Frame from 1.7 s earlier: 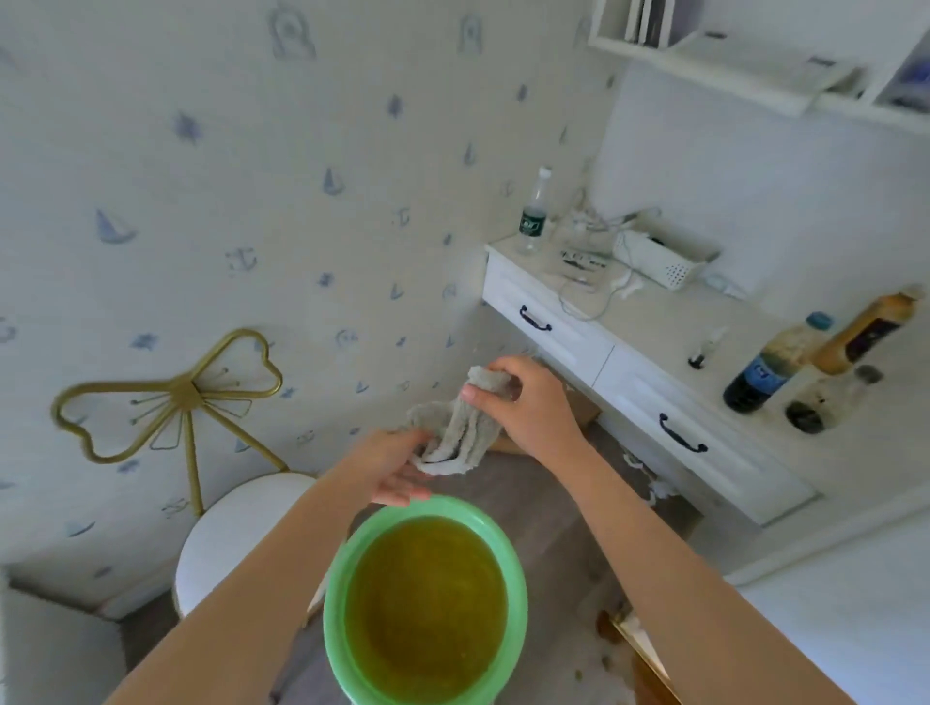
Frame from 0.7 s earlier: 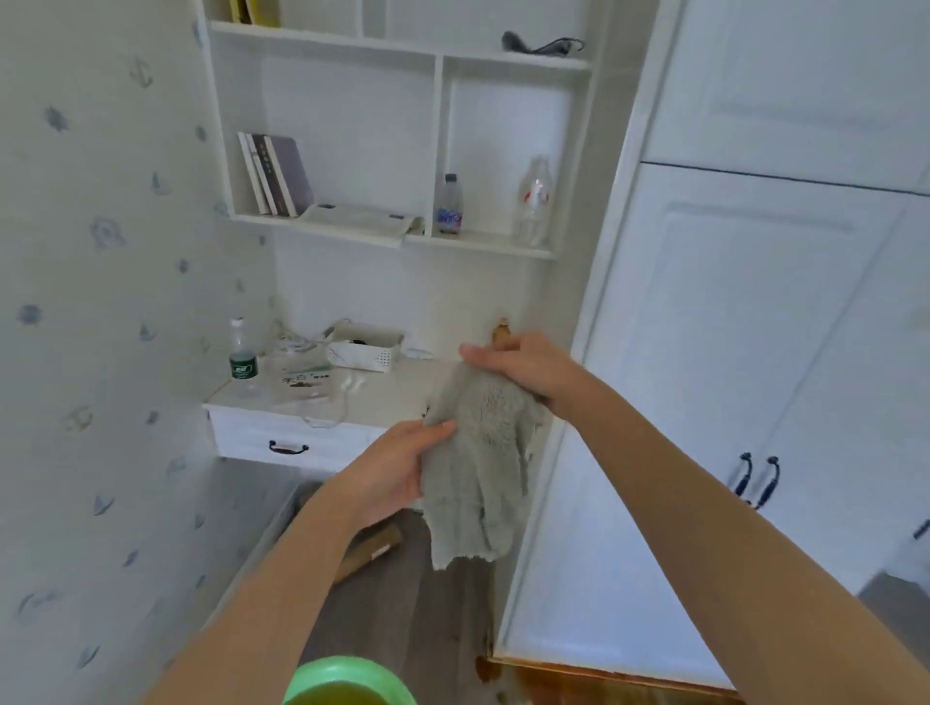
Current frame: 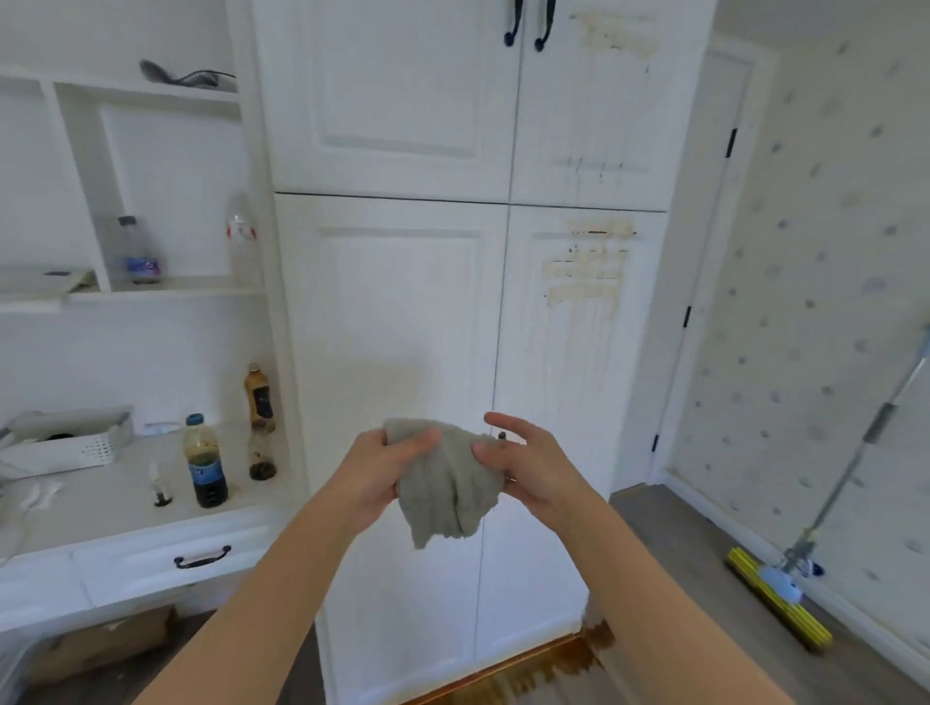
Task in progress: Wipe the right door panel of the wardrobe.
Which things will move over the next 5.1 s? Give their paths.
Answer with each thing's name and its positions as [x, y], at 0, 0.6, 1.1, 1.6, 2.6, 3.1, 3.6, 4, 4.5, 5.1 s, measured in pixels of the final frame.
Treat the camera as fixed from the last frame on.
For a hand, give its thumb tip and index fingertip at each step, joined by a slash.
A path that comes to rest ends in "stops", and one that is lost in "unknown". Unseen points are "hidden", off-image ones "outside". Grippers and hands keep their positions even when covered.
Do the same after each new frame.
grey and green rag: [442, 480] [636, 383] [624, 230] [601, 122] [659, 28] [598, 4] [639, 95] [614, 41] outside outside
left hand: [438, 431]/[443, 435] [638, 346]/[611, 335] [610, 213]/[604, 206] [581, 112]/[595, 104] [578, 78]/[571, 40] [569, 76]/[562, 45] [579, 79]/[569, 38] [552, 88]/[545, 66] [541, 93]/[542, 65] [544, 95]/[542, 63]
right hand: [473, 451]/[481, 422] [652, 366]/[649, 341] [643, 210]/[643, 210] [621, 111]/[623, 104] [652, 32]/[671, 3] [586, 14]/outside [627, 108]/[642, 73] [597, 53]/[614, 17] outside [563, 1]/outside

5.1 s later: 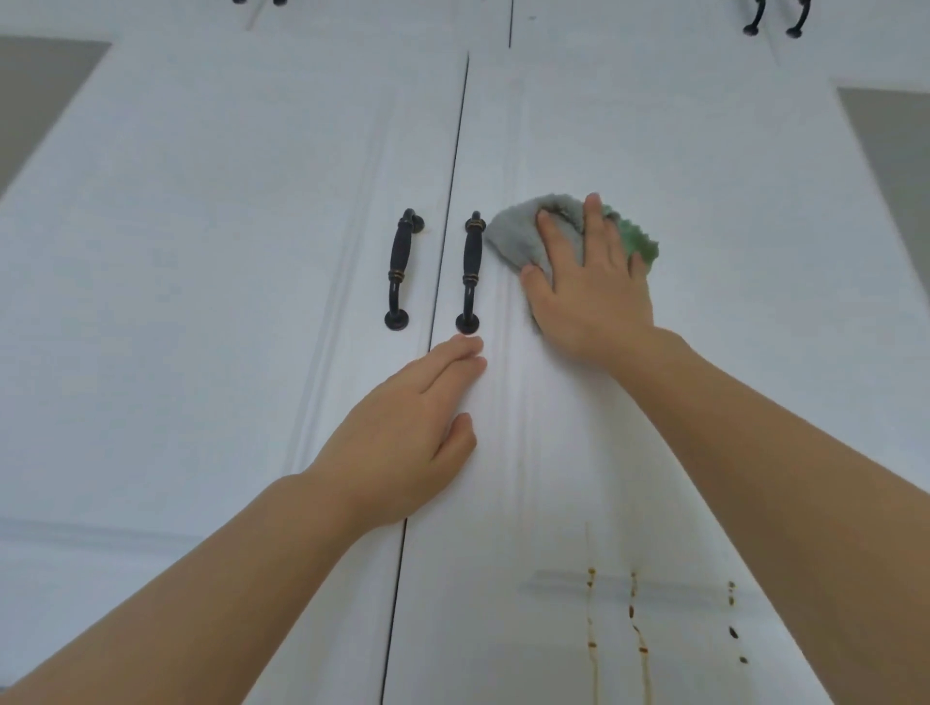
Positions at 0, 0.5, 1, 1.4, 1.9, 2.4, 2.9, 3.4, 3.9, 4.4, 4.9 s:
grey and green rag: [564, 237] [546, 329] [540, 498] [877, 492] [689, 621] [598, 624] [776, 646] [799, 653] [700, 644] outside outside
left hand: [469, 411]/[488, 351] [460, 419]/[470, 358] [497, 428]/[490, 370] [566, 547]/[562, 462] [557, 552]/[552, 468] [561, 542]/[555, 464] [520, 577]/[518, 494] [537, 572]/[525, 493] [546, 589]/[526, 497] [526, 599]/[525, 506] [513, 622]/[522, 536]
right hand: [531, 259]/[543, 205] [518, 362]/[518, 295] [512, 564]/[513, 474] [824, 512]/[850, 438] [690, 699]/[658, 587] [584, 697]/[571, 596] [746, 693]/[735, 616] outside/[755, 623] outside/[676, 625] outside/[751, 694] outside

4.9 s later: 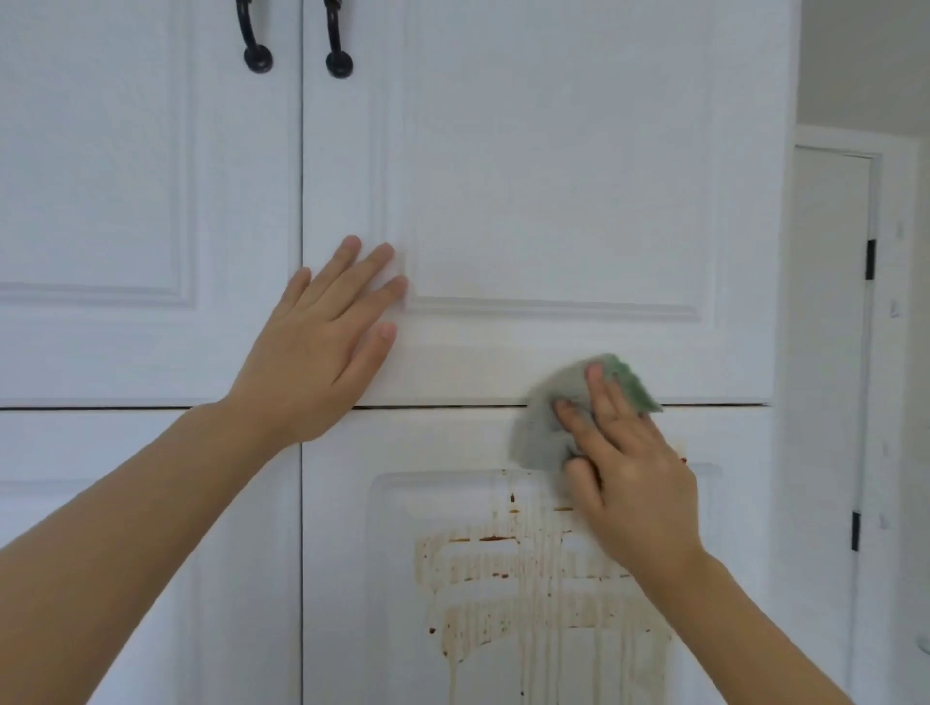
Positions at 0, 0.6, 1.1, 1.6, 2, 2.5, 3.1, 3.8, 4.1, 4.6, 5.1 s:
grey and green rag: [574, 414] [496, 406] [742, 391] [750, 380] [729, 278] [566, 203] [406, 226] [399, 446] [523, 461] [698, 463] [623, 481]
left hand: [388, 318]/[405, 271] [422, 334]/[438, 285] [538, 302]/[545, 262] [556, 289]/[557, 250] [536, 286]/[544, 249] [377, 284]/[371, 228] [252, 352]/[271, 287] [345, 438]/[358, 371] [458, 444]/[464, 381] [515, 447]/[525, 392] [515, 455]/[517, 393]
right hand: [580, 441]/[559, 402] [504, 431]/[480, 395] [702, 415]/[752, 363] [711, 410]/[760, 351] [677, 296]/[720, 247] [521, 228]/[548, 164] [370, 268]/[386, 202] [347, 511]/[343, 445] [508, 503]/[486, 447] [675, 502]/[656, 440] [620, 531]/[586, 473]

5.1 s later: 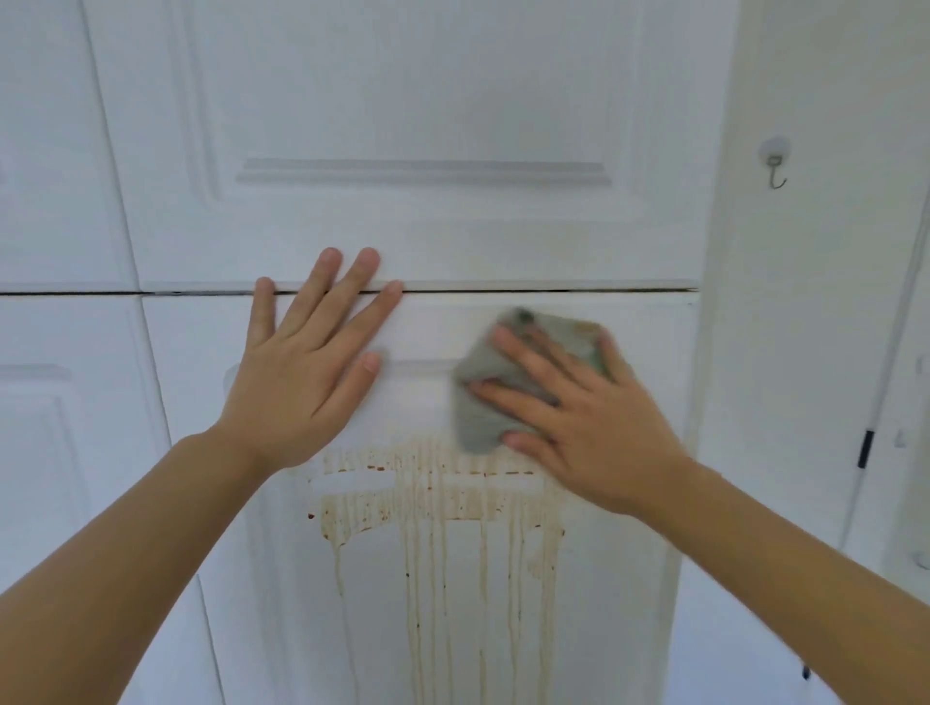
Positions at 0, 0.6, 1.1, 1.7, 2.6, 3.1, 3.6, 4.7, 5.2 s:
grey and green rag: [517, 375] [353, 364] [596, 378] [579, 384] [306, 469] [359, 520] [412, 522] [572, 433] [583, 375]
left hand: [376, 341]/[389, 275] [294, 348]/[316, 282] [297, 351]/[319, 282] [269, 348]/[294, 281] [148, 380]/[184, 306] [198, 398]/[229, 319] [323, 442]/[348, 378] [421, 453]/[438, 393] [469, 435]/[491, 391]
right hand: [507, 426]/[480, 367] [330, 430]/[312, 368] [565, 422]/[560, 356] [549, 428]/[539, 361] [301, 508]/[270, 458] [360, 569]/[325, 522] [400, 563]/[385, 508] [534, 462]/[568, 405] [548, 419]/[572, 351]

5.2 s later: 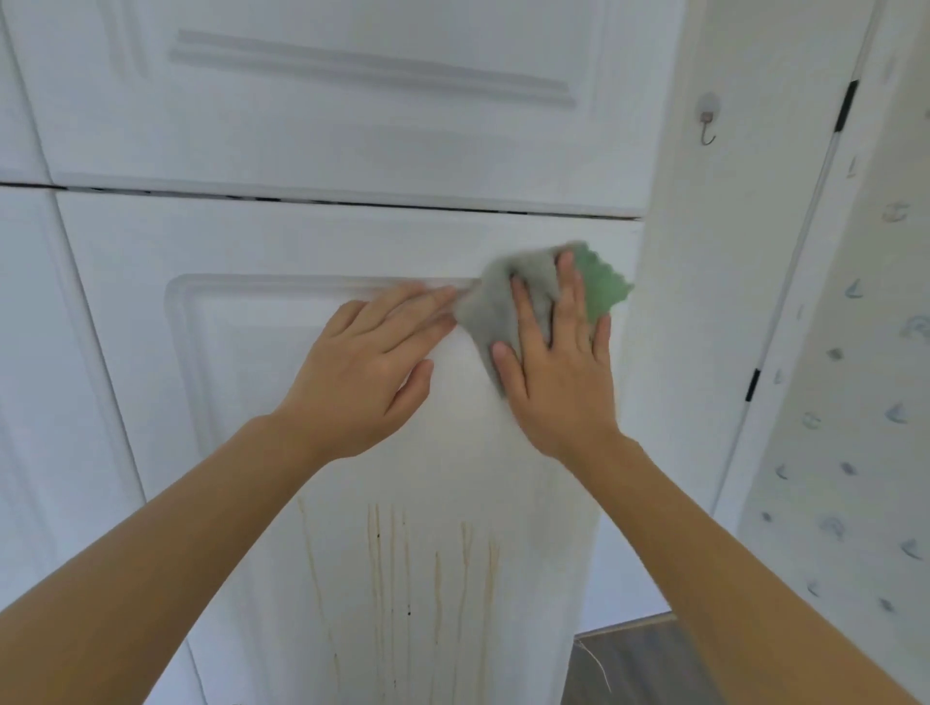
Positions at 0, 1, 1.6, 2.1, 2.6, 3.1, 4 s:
grey and green rag: [535, 298] [473, 474] [354, 413] [268, 346] [324, 275] [370, 454] [516, 359]
left hand: [428, 352]/[448, 312] [397, 371]/[419, 315] [212, 361]/[226, 292] [182, 355]/[190, 285] [169, 358]/[183, 291] [199, 350]/[219, 289] [396, 358]/[415, 303]
right hand: [502, 340]/[524, 275] [464, 510]/[455, 459] [348, 455]/[329, 399] [253, 393]/[233, 329] [310, 311]/[303, 252] [397, 452]/[360, 444] [491, 380]/[527, 334]

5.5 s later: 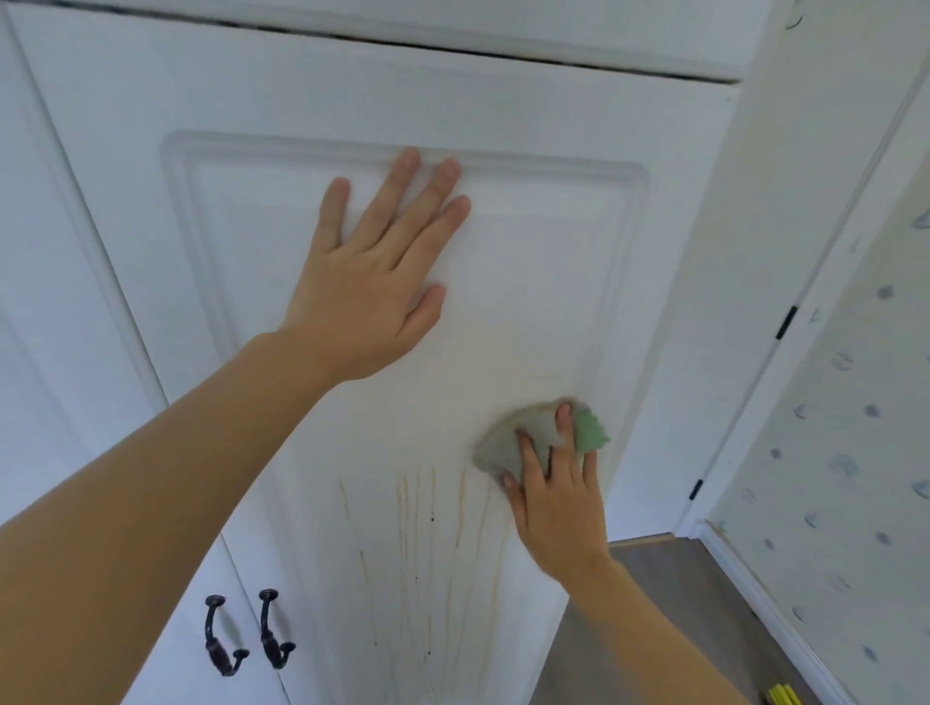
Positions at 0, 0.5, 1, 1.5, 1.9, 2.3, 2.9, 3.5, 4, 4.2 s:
grey and green rag: [535, 439] [454, 456] [371, 377] [325, 291] [326, 511] [293, 405] [402, 397] [479, 369] [543, 361] [522, 484]
left hand: [435, 273]/[452, 188] [320, 333]/[325, 257] [248, 381]/[217, 303] [201, 391]/[181, 305] [170, 413]/[180, 317] [193, 427]/[191, 337] [260, 400]/[263, 317] [344, 364]/[359, 297] [413, 370]/[433, 304] [414, 369]/[435, 306]
right hand: [509, 464]/[523, 422] [448, 484]/[438, 449] [361, 408]/[352, 362] [311, 331]/[313, 267] [377, 516]/[313, 503] [298, 448]/[275, 409] [378, 430]/[375, 385] [437, 403]/[450, 358] [512, 388]/[535, 337] [493, 498]/[511, 470]

